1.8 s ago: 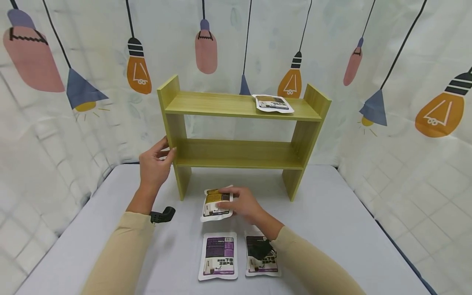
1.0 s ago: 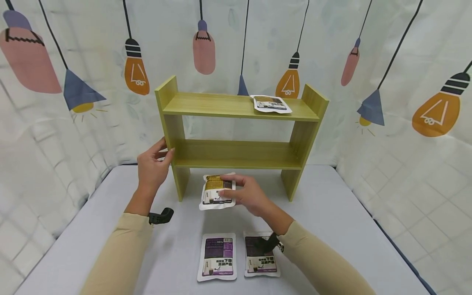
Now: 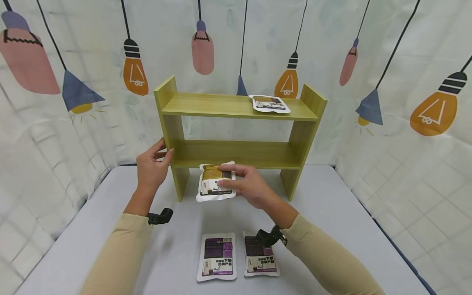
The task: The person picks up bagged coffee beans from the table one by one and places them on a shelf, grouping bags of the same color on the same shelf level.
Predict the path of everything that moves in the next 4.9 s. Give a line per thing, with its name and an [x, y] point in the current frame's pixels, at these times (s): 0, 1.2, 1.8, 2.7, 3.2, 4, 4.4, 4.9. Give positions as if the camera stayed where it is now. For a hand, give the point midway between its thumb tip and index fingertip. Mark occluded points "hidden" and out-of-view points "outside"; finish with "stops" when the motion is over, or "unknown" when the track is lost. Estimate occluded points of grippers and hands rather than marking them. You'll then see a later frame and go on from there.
yellow and white coffee bag: [216, 182] [214, 163] [213, 150] [212, 128] [213, 122] [214, 117] [214, 113] [213, 111]
right hand: [211, 178] [210, 160] [209, 146] [207, 123] [207, 115] [206, 116] [206, 114] [203, 111]

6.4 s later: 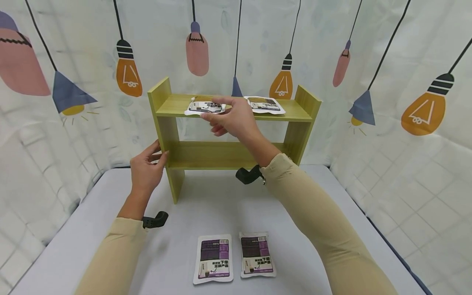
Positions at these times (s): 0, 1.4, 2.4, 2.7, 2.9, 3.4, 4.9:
right hand: [197, 107] [197, 111] [198, 110] [202, 108] [203, 108] [206, 123] [230, 177]

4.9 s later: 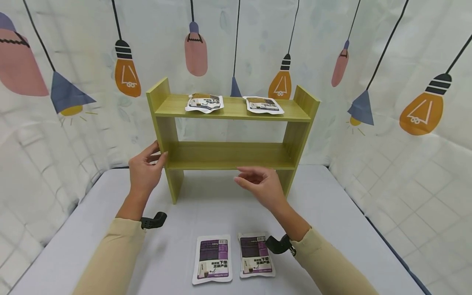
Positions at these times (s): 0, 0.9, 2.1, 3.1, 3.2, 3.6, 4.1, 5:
right hand: [229, 177] [241, 204] [246, 234] [244, 250] [244, 252] stops

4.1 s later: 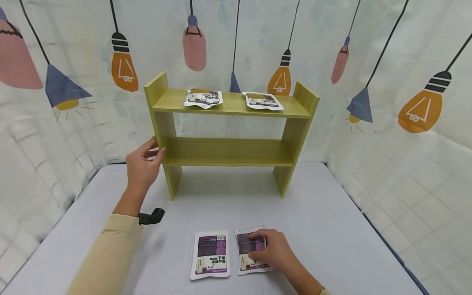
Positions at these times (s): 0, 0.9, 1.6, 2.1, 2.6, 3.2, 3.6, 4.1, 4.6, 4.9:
purple and white coffee bag: [253, 251] [253, 251] [252, 248] [250, 236] [251, 224] [250, 214] [249, 209] [250, 201] [253, 194] [254, 189]
right hand: [241, 252] [241, 251] [240, 248] [240, 236] [243, 224] [242, 214] [242, 210] [244, 202] [248, 196] [249, 191]

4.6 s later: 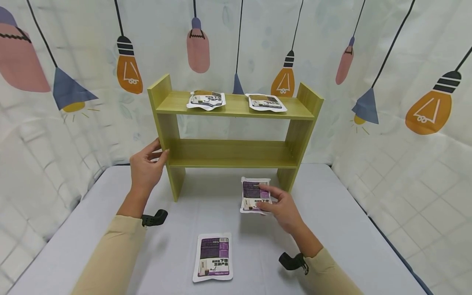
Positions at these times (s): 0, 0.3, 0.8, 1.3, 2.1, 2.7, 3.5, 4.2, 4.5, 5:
purple and white coffee bag: [256, 196] [257, 191] [258, 187] [261, 183] [262, 175] [262, 172] [262, 166] [262, 162] stops
right hand: [251, 198] [252, 193] [254, 187] [257, 184] [257, 178] [257, 177] [256, 172] [256, 168] stops

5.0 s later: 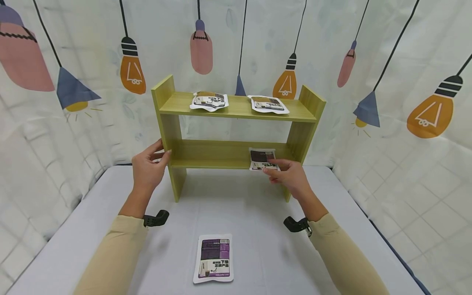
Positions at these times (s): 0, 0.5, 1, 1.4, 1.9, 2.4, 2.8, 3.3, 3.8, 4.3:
right hand: [259, 166] [258, 165] [259, 164] [260, 164] [259, 163] [260, 163] [257, 166] [249, 184] [239, 207] [228, 233]

